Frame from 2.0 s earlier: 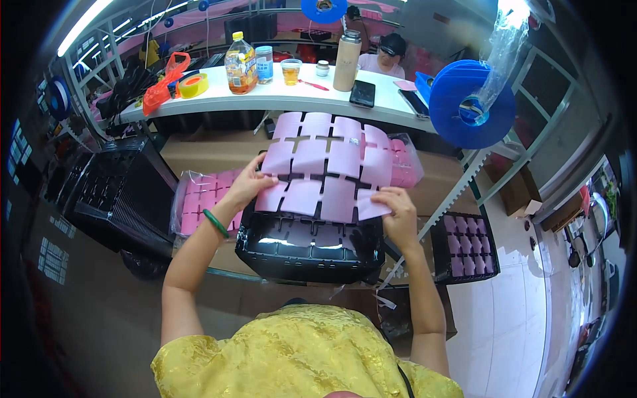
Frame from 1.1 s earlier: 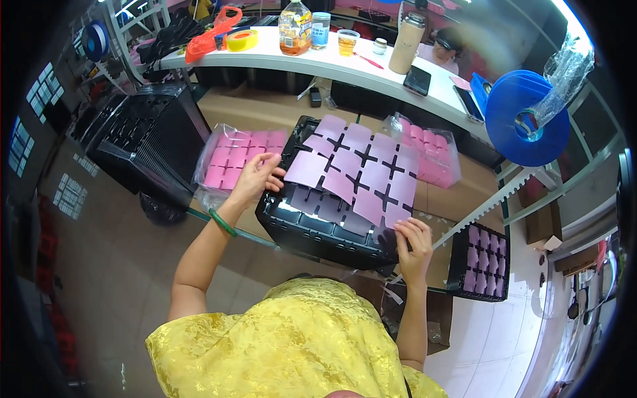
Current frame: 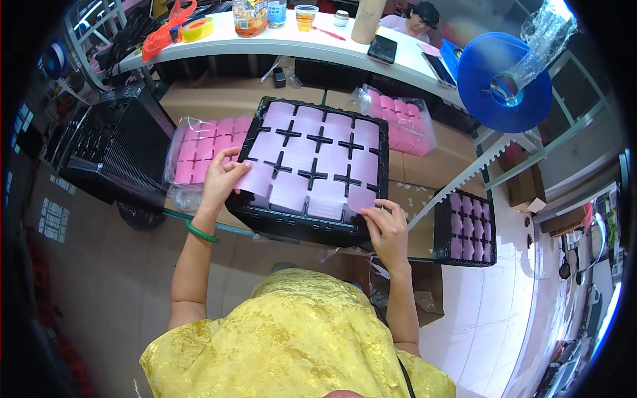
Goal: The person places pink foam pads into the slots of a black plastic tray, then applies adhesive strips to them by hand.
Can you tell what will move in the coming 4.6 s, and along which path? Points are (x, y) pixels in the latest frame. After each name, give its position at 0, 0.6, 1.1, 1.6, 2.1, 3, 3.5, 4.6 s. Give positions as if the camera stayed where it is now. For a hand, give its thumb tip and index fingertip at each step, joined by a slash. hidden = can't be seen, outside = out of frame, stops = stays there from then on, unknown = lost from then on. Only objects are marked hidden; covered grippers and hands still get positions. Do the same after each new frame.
pink slotted foam sheet: (316, 157) (313, 158) (319, 162) (316, 160) (314, 159) (314, 159) (315, 159) (472, 268)
black plastic tray: (316, 162) (316, 162) (316, 162) (316, 162) (316, 162) (316, 162) (317, 165) (476, 268)
left hand: (249, 164)/(240, 151) (250, 193)/(247, 186) (276, 132)/(271, 122) (258, 205)/(255, 179) (248, 209)/(245, 200) (246, 202)/(251, 192) (238, 152)/(239, 144) (428, 263)/(426, 248)
right hand: (368, 218)/(366, 211) (376, 219)/(369, 210) (367, 148)/(375, 145) (361, 223)/(366, 207) (369, 224)/(372, 222) (379, 208)/(379, 202) (381, 173)/(380, 177) (502, 287)/(499, 284)

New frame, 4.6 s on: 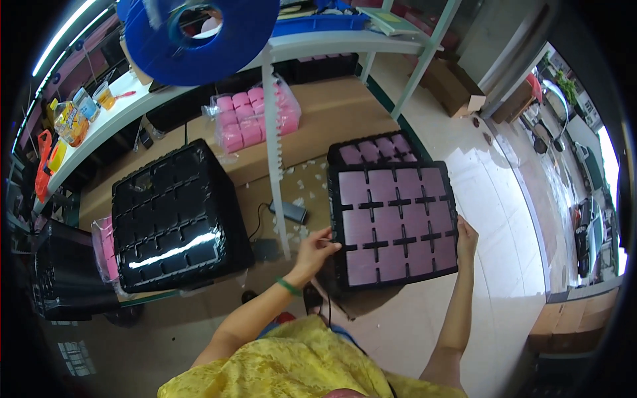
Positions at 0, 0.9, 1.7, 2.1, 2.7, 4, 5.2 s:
pink slotted foam sheet: (400, 222) (390, 176) (379, 176) stops
black plastic tray: (398, 224) (388, 177) (380, 174) stops
white adhesive tab strip: (274, 159) (274, 159) (273, 128) (258, 157) (284, 173) (282, 174) (283, 166)
small white adhesive tab: hidden hidden hidden (282, 229) (207, 236) (240, 272) (209, 233)
left hand: (337, 245)/(331, 227) (360, 204)/(343, 190) (286, 205)/(277, 200) (272, 238)/(272, 234) (309, 259)/(312, 258) (312, 260)/(313, 259) (302, 253)/(305, 255)
right hand: (458, 219)/(455, 216) (427, 161)/(428, 163) (309, 201)/(305, 192) (286, 228)/(286, 223) (204, 232)/(204, 228) (239, 264)/(241, 260) (206, 227)/(208, 222)

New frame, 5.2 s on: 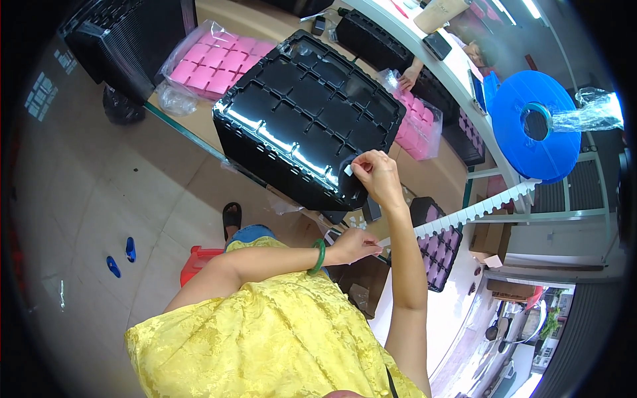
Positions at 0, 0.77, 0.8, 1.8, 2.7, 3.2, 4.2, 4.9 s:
white adhesive tab strip: (464, 215) (434, 204) (434, 204) (457, 232) (457, 241) (450, 227) (455, 208) (472, 233)
small white adhesive tab: hidden hidden hidden (388, 115) (383, 117) (417, 169) hidden hidden
small white adhesive tab: hidden hidden hidden hidden hidden hidden (322, 69) (310, 60)
left hand: (380, 250)/(375, 251) (368, 246)/(368, 243) (368, 246)/(368, 243) (362, 255)/(363, 254) (364, 263)/(363, 263) (366, 259)/(367, 259) (363, 251)/(362, 252) (355, 257)/(352, 259)
right hand: (354, 165)/(359, 164) (389, 245)/(390, 241) (388, 245)/(389, 241) (397, 114)/(400, 114) (388, 114)/(391, 115) (417, 168)/(419, 175) (339, 72)/(342, 72) (314, 58)/(319, 58)

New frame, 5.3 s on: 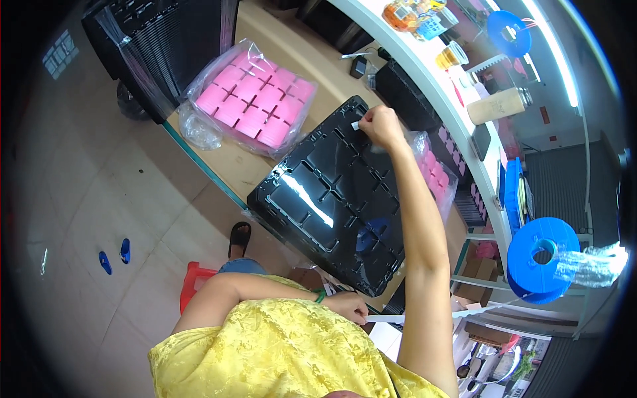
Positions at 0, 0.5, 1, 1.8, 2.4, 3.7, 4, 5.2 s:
white adhesive tab strip: (460, 314) (465, 293) (435, 274) (439, 291) (452, 315) (448, 313) (451, 326) (448, 321)
small white adhesive tab: (355, 125) (408, 217) hidden hidden hidden hidden hidden hidden
small white adhesive tab: hidden hidden hidden (339, 265) (301, 193) (335, 248) (301, 188) (305, 189)
left hand: (363, 325)/(359, 324) (366, 322)/(364, 321) (368, 325)/(369, 321) (360, 316)/(360, 313) (355, 322)/(356, 320) (360, 331)/(359, 328) (364, 345)/(376, 332) (354, 339)/(368, 324)
right hand: (360, 124)/(364, 124) (419, 223)/(418, 226) (398, 325)/(400, 322) (351, 272)/(356, 270) (308, 194)/(316, 192) (340, 251)/(342, 252) (309, 189)/(313, 192) (314, 189)/(319, 191)

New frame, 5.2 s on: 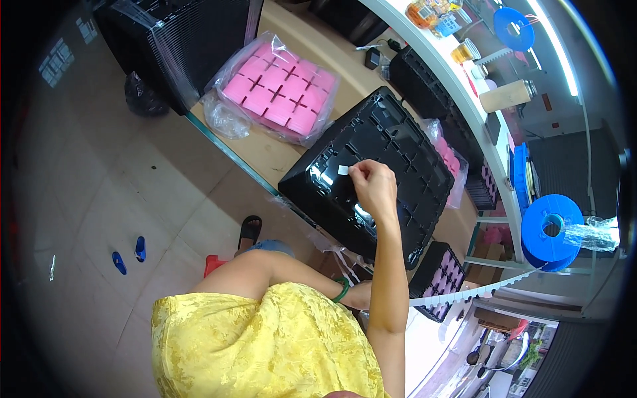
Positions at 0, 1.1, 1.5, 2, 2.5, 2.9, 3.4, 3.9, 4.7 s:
pink slotted foam sheet: (281, 88) (281, 88) (280, 88) (310, 80) (427, 113) (452, 150) (444, 182) (466, 175) (428, 189)
white adhesive tab strip: (470, 293) (475, 247) stops
left hand: (391, 312)/(401, 297) (271, 120)/(271, 119) (270, 120)/(270, 118) (323, 75)/(322, 69) (408, 108)/(432, 90) (411, 151)/(423, 155) (406, 162)/(422, 165) (462, 133)/(475, 139) (364, 173)/(380, 174)
right hand: (353, 170)/(355, 172) (418, 328)/(419, 327) (412, 248)/(412, 246) (345, 133)/(379, 114) (461, 143)/(456, 135) (448, 216)/(450, 208) (431, 223)/(453, 216) (465, 219)/(477, 209) (413, 245)/(417, 234)

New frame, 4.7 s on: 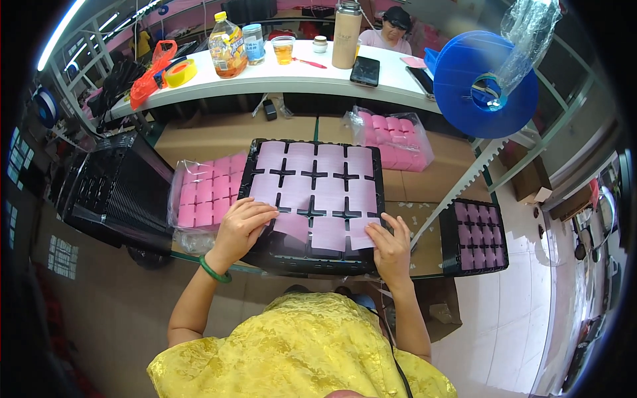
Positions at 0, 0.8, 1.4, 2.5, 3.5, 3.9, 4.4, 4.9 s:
black plastic tray: (313, 199) (313, 199) (313, 199) (313, 199) (313, 200) (315, 202) (348, 223) (476, 270)
pink slotted foam sheet: (314, 193) (310, 198) (310, 198) (307, 198) (309, 198) (312, 199) (357, 224) (481, 267)
left hand: (264, 222)/(275, 213) (271, 176)/(274, 167) (261, 181)/(260, 168) (261, 267)/(254, 230) (228, 200)/(227, 199) (237, 196)/(240, 190) (239, 216)/(241, 198) (444, 266)/(441, 257)
right hand: (376, 239)/(368, 228) (358, 182)/(353, 169) (364, 195)/(364, 187) (349, 268)/(356, 248) (387, 213)/(390, 209) (388, 201)/(387, 209) (447, 256)/(445, 248) (514, 271)/(509, 275)

